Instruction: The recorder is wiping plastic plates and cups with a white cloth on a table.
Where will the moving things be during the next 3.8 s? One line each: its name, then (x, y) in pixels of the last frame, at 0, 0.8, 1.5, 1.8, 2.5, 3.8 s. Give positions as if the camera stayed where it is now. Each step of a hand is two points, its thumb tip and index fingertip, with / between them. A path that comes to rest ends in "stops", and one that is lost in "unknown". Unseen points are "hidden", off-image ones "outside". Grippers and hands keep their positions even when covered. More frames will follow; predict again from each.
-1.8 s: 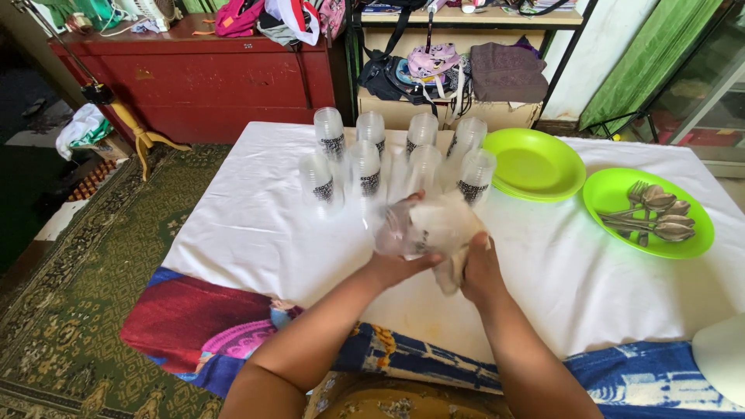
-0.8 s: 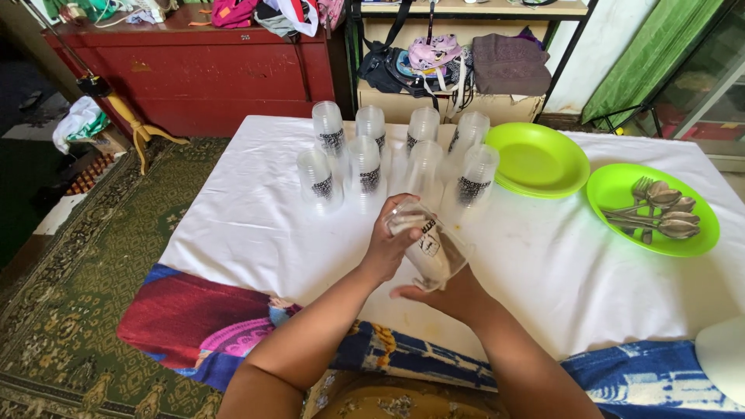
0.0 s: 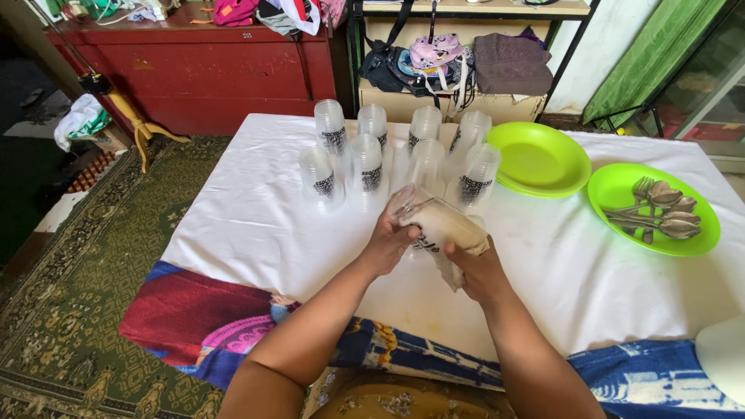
white cloth: (449, 232) (444, 235) (489, 197) (469, 201) (457, 211) (467, 202)
clear printed plastic cup: (435, 225) (430, 223) (397, 190) (421, 204) (417, 219) (419, 222)
left hand: (417, 227)/(414, 192) (420, 239)/(411, 198) (415, 215)/(377, 187) (433, 228)/(401, 192) (430, 244)/(408, 203) (328, 173)/(299, 160)
right hand: (434, 242)/(437, 234) (431, 252)/(432, 235) (467, 193)/(490, 198) (444, 211)/(463, 209) (439, 224)/(453, 215) (452, 218)/(466, 210)

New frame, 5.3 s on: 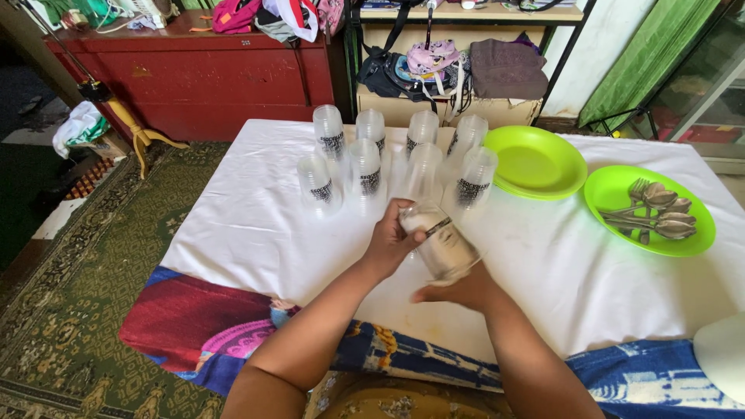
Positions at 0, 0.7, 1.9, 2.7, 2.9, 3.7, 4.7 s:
white cloth: (445, 250) (450, 240) (449, 232) (472, 210) (467, 212) (460, 223) (472, 211)
clear printed plastic cup: (439, 242) (436, 235) (436, 225) (428, 210) (426, 214) (424, 225) (426, 227)
left hand: (425, 235)/(419, 202) (425, 227)/(420, 194) (437, 248)/(419, 195) (429, 231)/(409, 188) (428, 242)/(411, 196) (422, 253)/(415, 209) (330, 173)/(299, 161)
right hand: (414, 299)/(431, 226) (427, 264)/(432, 250) (428, 256)/(429, 239) (443, 218)/(472, 216) (443, 227)/(464, 216) (440, 241)/(451, 227) (455, 226)/(469, 219)

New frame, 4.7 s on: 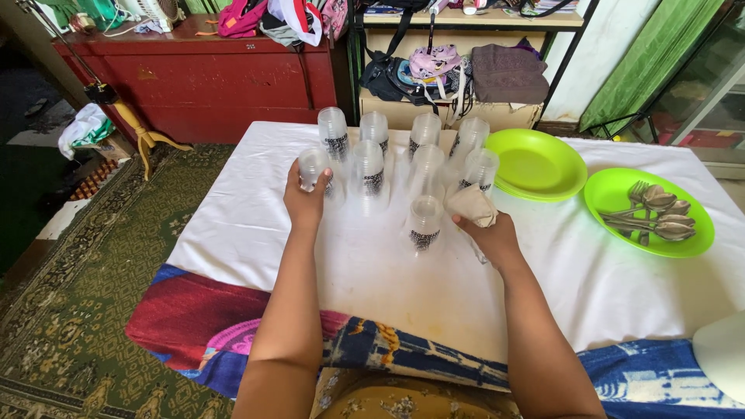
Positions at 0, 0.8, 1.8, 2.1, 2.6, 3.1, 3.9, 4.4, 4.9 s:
white cloth: (471, 206) (489, 198) (439, 260) (437, 257) (437, 249) (447, 233) (457, 246) (493, 199) (468, 205)
clear printed plastic cup: (315, 173) (305, 163) (432, 247) (433, 244) (431, 237) (437, 226) (443, 227) (396, 189) (425, 209)
left hand: (331, 170)/(300, 159) (317, 163)/(279, 150) (420, 236)/(421, 205) (424, 227)/(425, 202) (416, 224)/(414, 199) (434, 244)/(407, 195) (439, 251)/(425, 197) (419, 216)/(369, 174) (442, 240)/(410, 188)
right hand: (455, 221)/(468, 214) (470, 205)/(485, 207) (407, 307)/(416, 233) (402, 294)/(417, 235) (408, 271)/(418, 228) (419, 255)/(430, 244) (493, 218)/(447, 218) (467, 199)/(495, 202) (447, 216)/(463, 211)

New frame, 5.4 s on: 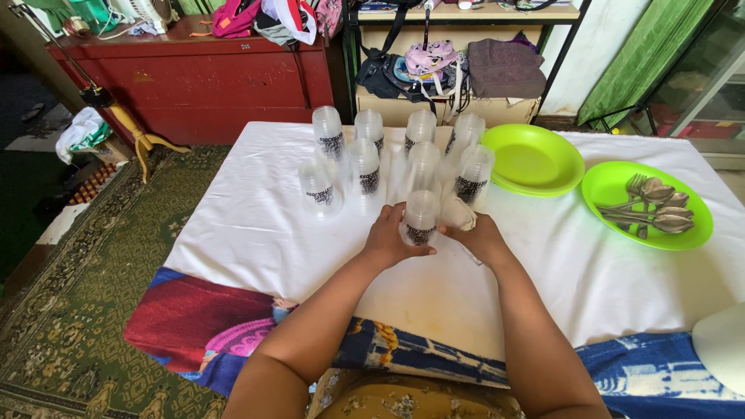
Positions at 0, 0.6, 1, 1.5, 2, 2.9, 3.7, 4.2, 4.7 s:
white cloth: (456, 214) (468, 201) (467, 202) (484, 205) (439, 245) (439, 246) (431, 246) (432, 252) (438, 246)
clear printed plastic cup: (319, 187) (319, 187) (316, 176) (346, 180) (426, 232) (424, 234) (426, 238) (428, 239) (435, 234)
left hand: (430, 253)/(410, 204) (338, 185)/(294, 162) (334, 174)/(302, 162) (354, 194)/(317, 163) (412, 229)/(403, 190) (421, 238)/(409, 203) (408, 225)/(409, 210) (420, 229)/(416, 208) (430, 239)/(429, 213)
right hand: (438, 231)/(450, 220) (450, 209)/(466, 210) (447, 210)/(466, 212) (471, 210)/(482, 205) (416, 279)/(423, 244) (418, 270)/(419, 238) (406, 281)/(416, 240) (394, 288)/(414, 221) (410, 272)/(425, 228)

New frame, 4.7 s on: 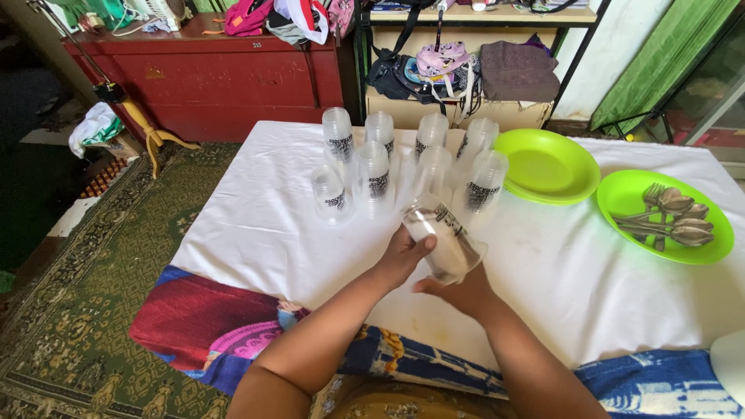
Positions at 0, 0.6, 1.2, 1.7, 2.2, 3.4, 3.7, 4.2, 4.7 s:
white cloth: (446, 251) (466, 229) (477, 209) (471, 214) (478, 209) (503, 210) (462, 231) (444, 259) (458, 266)
clear printed plastic cup: (443, 240) (393, 197) (429, 211) (434, 220) stops
clear printed plastic cup: (331, 192) (331, 192) (331, 192) (331, 192) (331, 192) (347, 176) (410, 210) (441, 249) (442, 249)
left hand: (438, 244)/(438, 218) (406, 216)/(383, 184) (444, 234)/(419, 189) (446, 247)/(421, 208) (385, 193)/(343, 168) (305, 182)/(294, 174) (385, 213)/(385, 187) (414, 215)/(426, 212) (426, 248)/(421, 199)
right hand: (417, 277)/(433, 233) (436, 247)/(453, 241) (458, 212)/(469, 216) (454, 219)/(463, 217) (463, 213)/(476, 211) (485, 217)/(498, 209) (458, 257)/(456, 242) (411, 298)/(435, 253) (451, 283)/(442, 236)

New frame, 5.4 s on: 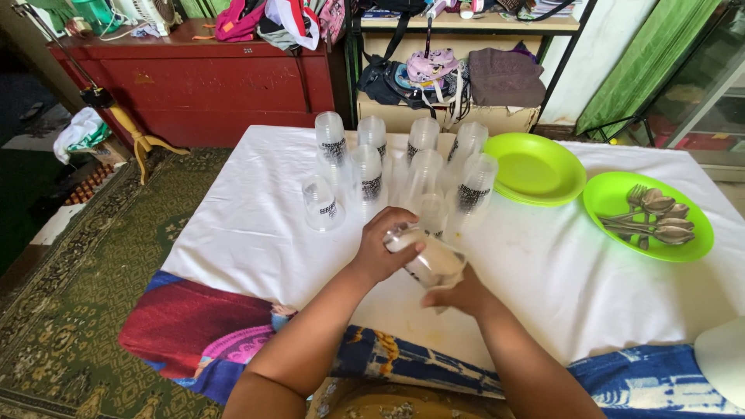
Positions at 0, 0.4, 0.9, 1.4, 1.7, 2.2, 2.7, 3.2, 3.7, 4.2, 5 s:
white cloth: (438, 260) (444, 253) (438, 249) (439, 235) (444, 235) (459, 233) (464, 214) stops
clear printed plastic cup: (426, 255) (427, 243) (424, 238) (427, 227) (429, 224) (408, 209) (420, 207) (426, 211) (428, 218) (425, 224) (427, 224)
left hand: (426, 245)/(418, 220) (420, 242)/(417, 210) (409, 230)/(408, 201) (415, 235)/(401, 196) (425, 241)/(399, 195) (421, 238)/(380, 192) (425, 227)/(395, 180) (429, 234)/(409, 186) (431, 242)/(415, 193) (429, 266)/(410, 201) (430, 265)/(408, 198)
right hand: (417, 303)/(421, 249) (429, 284)/(442, 245) (419, 282)/(427, 248) (423, 251)/(432, 239) (430, 250)/(434, 239) (457, 239)/(464, 233) (454, 217)/(460, 212) (448, 219)/(461, 215) (446, 228)/(457, 217) (447, 225)/(462, 217) (457, 224)/(460, 220)

